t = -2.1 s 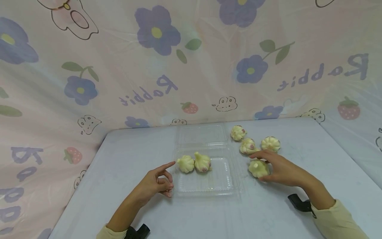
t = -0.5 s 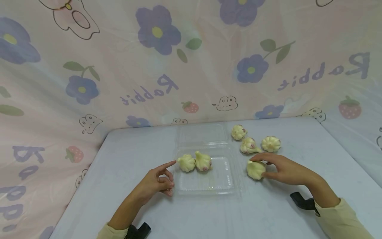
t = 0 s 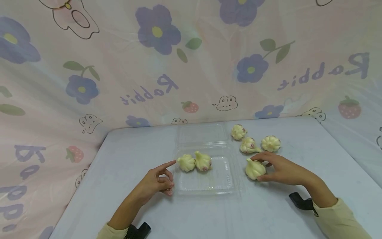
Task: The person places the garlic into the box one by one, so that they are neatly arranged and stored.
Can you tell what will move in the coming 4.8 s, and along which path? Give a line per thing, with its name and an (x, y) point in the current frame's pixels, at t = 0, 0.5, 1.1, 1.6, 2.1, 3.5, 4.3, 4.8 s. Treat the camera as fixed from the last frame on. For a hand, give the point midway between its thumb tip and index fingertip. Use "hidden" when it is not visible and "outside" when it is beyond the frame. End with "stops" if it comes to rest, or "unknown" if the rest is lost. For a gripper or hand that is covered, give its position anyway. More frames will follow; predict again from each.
white garlic bulb: (255, 170) (255, 171) (255, 173) (254, 168) (255, 164) (256, 160) (250, 162) (244, 159)
right hand: (257, 171) (257, 171) (258, 174) (256, 168) (258, 165) (260, 162) (254, 162) (249, 161)

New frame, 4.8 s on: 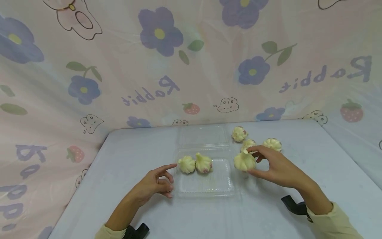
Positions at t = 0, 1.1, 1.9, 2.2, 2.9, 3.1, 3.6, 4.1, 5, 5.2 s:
white garlic bulb: (245, 161) (229, 162) (223, 163) stops
right hand: (250, 163) (233, 163) (226, 164) (225, 164) (226, 163) (225, 163) (228, 161) (251, 152) (256, 148) (255, 149)

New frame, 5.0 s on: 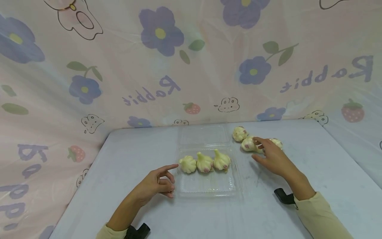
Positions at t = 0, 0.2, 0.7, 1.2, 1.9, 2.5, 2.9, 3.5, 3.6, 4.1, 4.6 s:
purple-tinged garlic bulb: (249, 144) (250, 143) (244, 146) (243, 148) (256, 153) (254, 156) (252, 159) stops
right hand: (257, 148) (256, 149) (254, 158) (254, 158) (264, 150) (260, 157) (258, 160) (255, 162) stops

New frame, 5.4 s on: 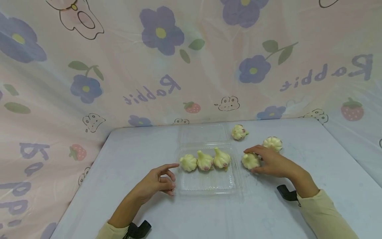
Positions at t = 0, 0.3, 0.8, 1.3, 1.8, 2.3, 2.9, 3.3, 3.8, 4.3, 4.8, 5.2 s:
purple-tinged garlic bulb: (251, 161) (252, 160) (251, 161) (250, 159) (251, 154) (251, 151) (250, 150) (248, 151) (231, 156) (216, 161) (199, 168) (193, 173)
right hand: (251, 163) (254, 162) (255, 163) (253, 161) (254, 156) (254, 153) (254, 153) (251, 154) (235, 158) (219, 162) (202, 170) (195, 175)

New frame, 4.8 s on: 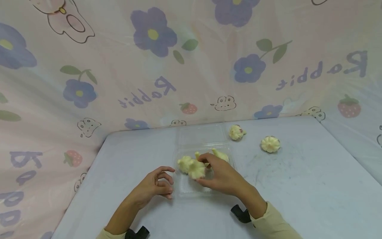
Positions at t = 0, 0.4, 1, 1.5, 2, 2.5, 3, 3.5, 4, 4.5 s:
purple-tinged garlic bulb: (196, 170) (190, 176) (190, 178) (187, 181) stops
round ridged garlic bulb: (270, 144) (270, 144) (270, 144) (270, 144) (270, 144) (270, 144) (270, 144) (270, 144) (267, 147) (264, 153)
right hand: (199, 172) (193, 178) (192, 180) (192, 181) (193, 182) (213, 165) (253, 149) (273, 144) (273, 145) (268, 148)

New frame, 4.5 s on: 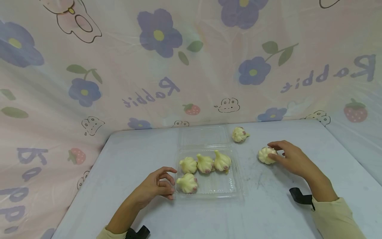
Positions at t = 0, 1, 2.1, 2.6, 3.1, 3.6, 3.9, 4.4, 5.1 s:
round ridged garlic bulb: (267, 155) (262, 157) (261, 163) (260, 161) (261, 159) (260, 157) (260, 156) (261, 153) (262, 151)
right hand: (272, 151) (264, 158) (261, 166) (259, 163) (263, 160) (262, 159) (263, 158) (264, 155) (265, 152)

